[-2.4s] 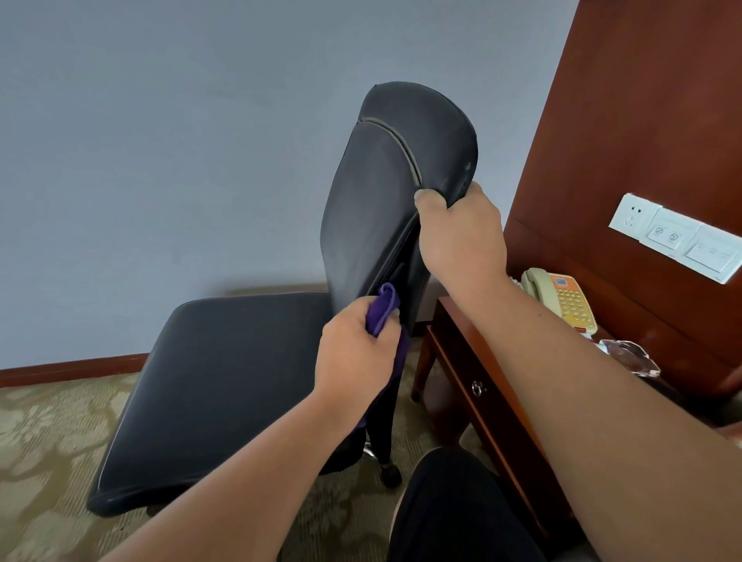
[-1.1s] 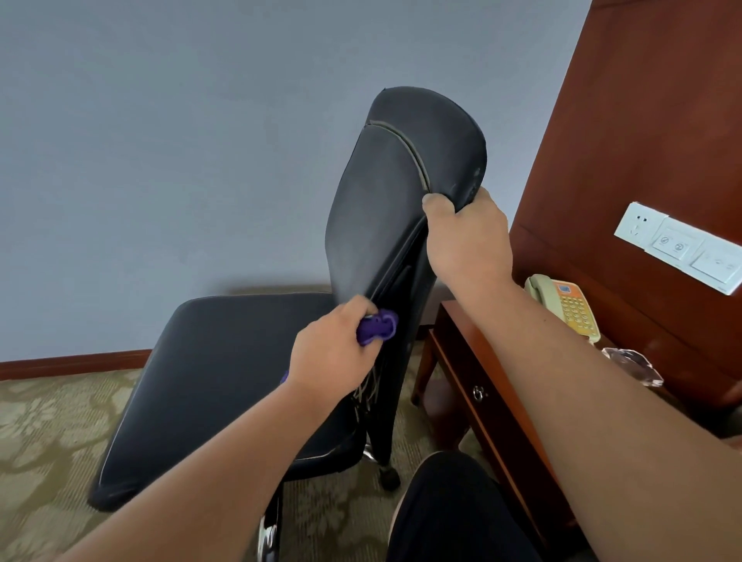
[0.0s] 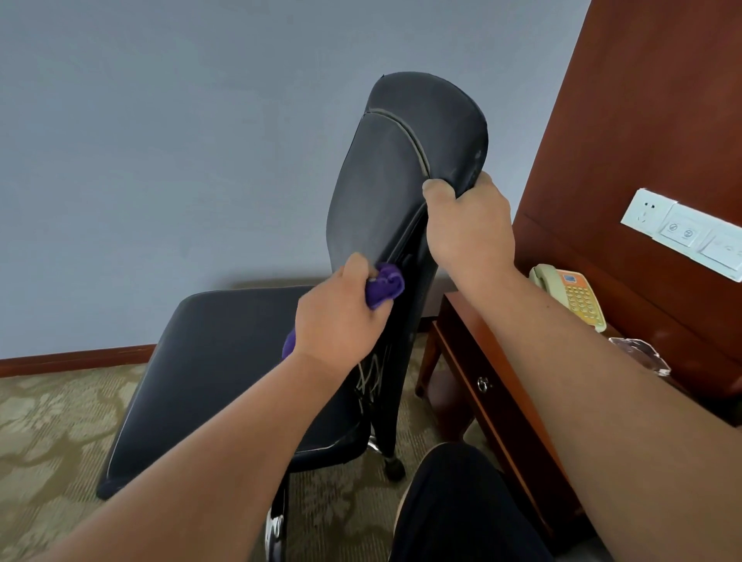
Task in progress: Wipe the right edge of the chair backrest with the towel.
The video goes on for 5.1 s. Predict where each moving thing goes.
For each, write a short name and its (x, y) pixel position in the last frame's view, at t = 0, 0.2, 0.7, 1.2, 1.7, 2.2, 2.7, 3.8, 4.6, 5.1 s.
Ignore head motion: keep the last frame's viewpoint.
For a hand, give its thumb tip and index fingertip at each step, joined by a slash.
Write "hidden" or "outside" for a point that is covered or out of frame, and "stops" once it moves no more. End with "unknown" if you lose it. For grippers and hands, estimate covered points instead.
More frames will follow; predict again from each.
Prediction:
purple towel: (383, 286) (373, 306) (371, 288) (357, 328) (377, 294) (351, 340) (354, 358) (375, 353) (377, 353) (393, 329)
black leather office chair: (345, 272) (346, 271) (343, 268) (343, 272) (341, 270) (344, 277) (345, 278) (348, 297) (352, 291) (356, 281)
left hand: (382, 293)/(365, 285) (378, 309)/(357, 304) (372, 290)/(359, 284) (366, 318)/(355, 323) (382, 287)/(370, 280) (359, 338)/(350, 337) (357, 355)/(353, 352) (377, 354)/(379, 358) (383, 354)/(386, 357) (401, 329)/(402, 330)

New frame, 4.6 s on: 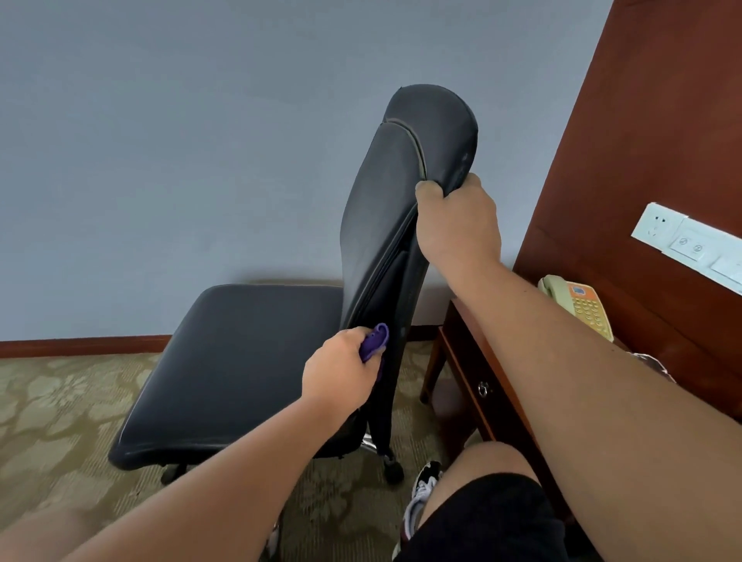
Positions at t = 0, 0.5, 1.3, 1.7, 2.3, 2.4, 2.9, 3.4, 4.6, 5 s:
purple towel: (373, 342) (390, 320) (401, 313) (402, 277) (402, 329) (400, 337) (389, 340) (377, 343) (350, 345) (366, 300)
black leather office chair: (351, 278) (357, 271) (352, 263) (348, 261) (352, 265) (353, 267) (350, 268) stops
left hand: (380, 342)/(382, 346) (398, 320)/(399, 322) (406, 312)/(403, 310) (405, 277)/(397, 268) (405, 337)/(401, 314) (402, 345)/(395, 320) (393, 338)/(397, 322) (387, 341)/(381, 330) (356, 348)/(340, 354) (371, 304)/(361, 303)
right hand: (432, 180)/(438, 189) (445, 176)/(449, 178) (448, 153)/(449, 188) (408, 250)/(429, 266) (408, 274)/(447, 305) (408, 276)/(446, 306) (405, 282)/(437, 301) (398, 285)/(428, 301) (394, 286)/(421, 301) (392, 283)/(413, 301)

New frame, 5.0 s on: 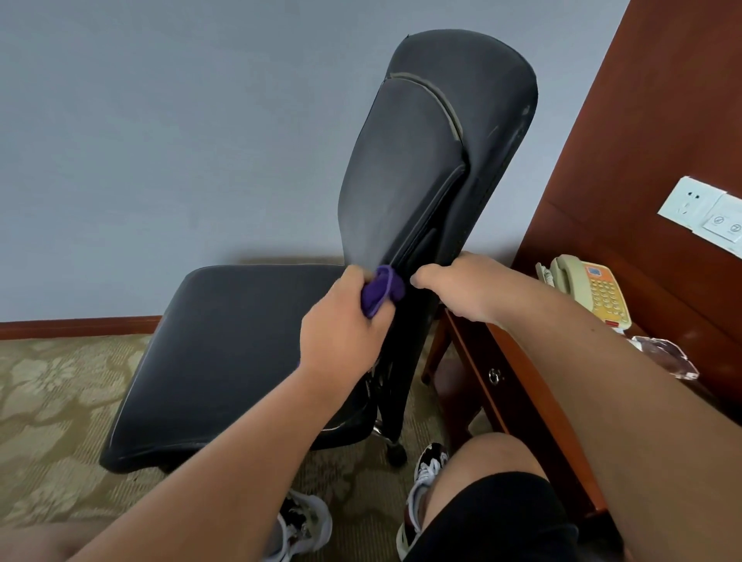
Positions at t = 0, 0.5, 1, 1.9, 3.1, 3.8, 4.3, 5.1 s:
purple towel: (380, 291) (356, 338) (419, 217) (350, 383) (340, 400) (345, 392) (366, 391) (383, 387)
black leather office chair: (357, 255) (357, 257) (355, 260) (353, 263) (354, 264) (357, 269) stops
left hand: (386, 295)/(375, 294) (365, 345)/(349, 349) (428, 233)/(412, 232) (357, 367)/(346, 377) (350, 368)/(341, 382) (357, 369)/(346, 389) (376, 376)/(377, 383) (384, 387)/(385, 390)
right hand: (412, 272)/(436, 293) (413, 276)/(437, 296) (418, 274)/(434, 299) (407, 283)/(427, 305) (409, 283)/(431, 297) (407, 282)/(428, 296) (410, 281)/(431, 299) (413, 279)/(434, 290)

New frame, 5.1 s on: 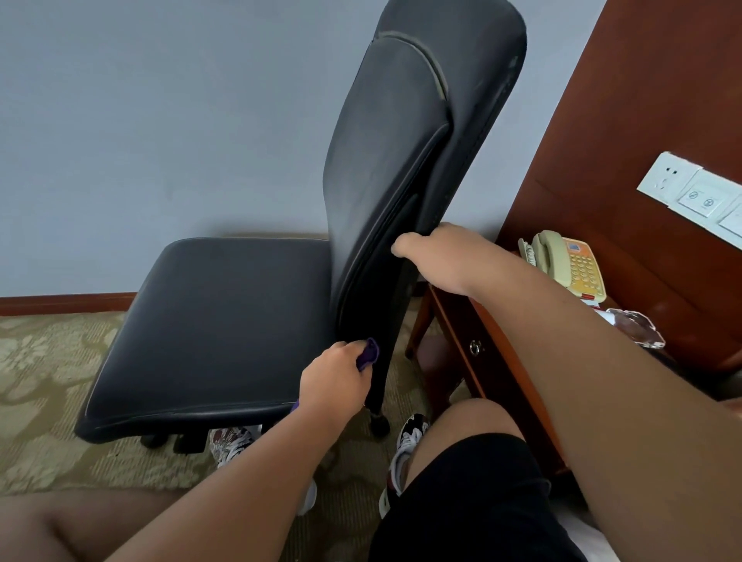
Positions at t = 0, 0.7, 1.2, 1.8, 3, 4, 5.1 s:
purple towel: (366, 355) (366, 351) (342, 340) (350, 346) (374, 354) (357, 356) (426, 228)
left hand: (367, 355)/(368, 358) (370, 352)/(368, 368) (355, 334)/(337, 329) (363, 335)/(358, 344) (377, 332)/(382, 339) (361, 323)/(365, 340) (432, 176)/(416, 208)
right hand: (396, 242)/(417, 255) (398, 244)/(417, 263) (365, 308)/(379, 307) (384, 342)/(388, 337) (397, 338)/(398, 326) (398, 338)/(399, 325) (401, 331)/(402, 323)

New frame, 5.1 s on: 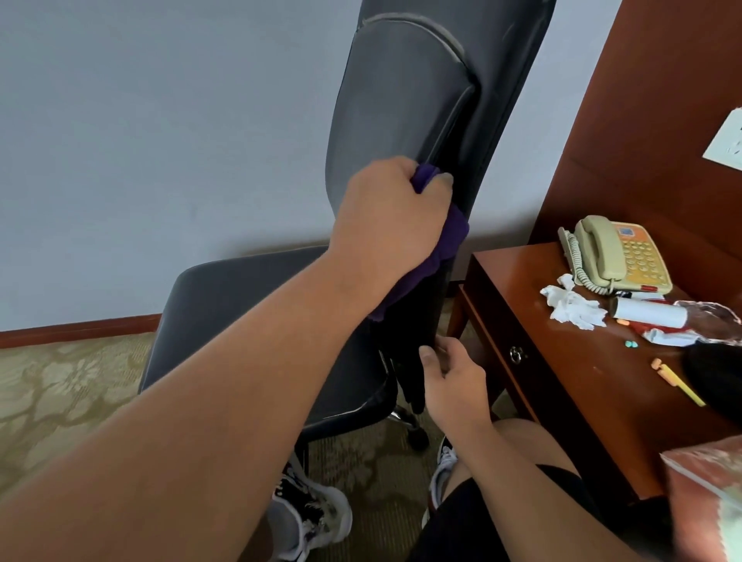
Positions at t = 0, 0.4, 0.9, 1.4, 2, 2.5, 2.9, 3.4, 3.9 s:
purple towel: (441, 232) (411, 269) (409, 315) (394, 368) (398, 304) (451, 166) (405, 249) (392, 318) (393, 336)
black leather office chair: (354, 232) (359, 236) (359, 238) (358, 236) (352, 233) (352, 237) (352, 235) (355, 246) (356, 264)
left hand: (442, 170)/(426, 209) (421, 269)/(403, 285) (399, 335)/(398, 324) (401, 393)/(396, 375) (389, 249)/(391, 277) (459, 117)/(435, 119) (405, 246)/(394, 254) (395, 318)/(385, 329) (394, 332)/(391, 330)
right hand: (427, 347)/(427, 337) (427, 348)/(427, 339) (426, 355)/(425, 344) (426, 355)/(426, 337) (425, 352)/(424, 334) (426, 281)/(430, 262) (437, 293)/(435, 269) (458, 297)/(448, 282) (445, 309)/(445, 316)

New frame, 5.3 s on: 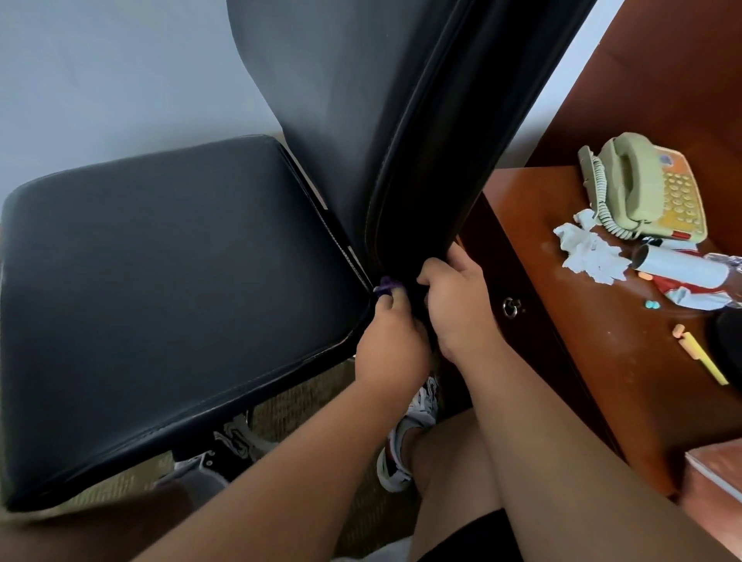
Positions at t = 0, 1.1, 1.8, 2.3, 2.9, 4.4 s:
purple towel: (387, 286) (391, 291) (391, 305) (392, 315) (372, 287) (358, 361)
black leather office chair: (313, 185) (314, 182) (314, 183) (315, 181) (316, 177) (305, 170)
left hand: (409, 310)/(402, 285) (407, 321)/(403, 305) (401, 332)/(402, 319) (399, 332)/(395, 328) (381, 305)/(380, 269) (335, 305)/(356, 355)
right hand: (422, 276)/(407, 244) (417, 282)/(402, 253) (415, 285)/(402, 257) (416, 283)/(402, 252) (413, 281)/(400, 247) (346, 326)/(349, 312)

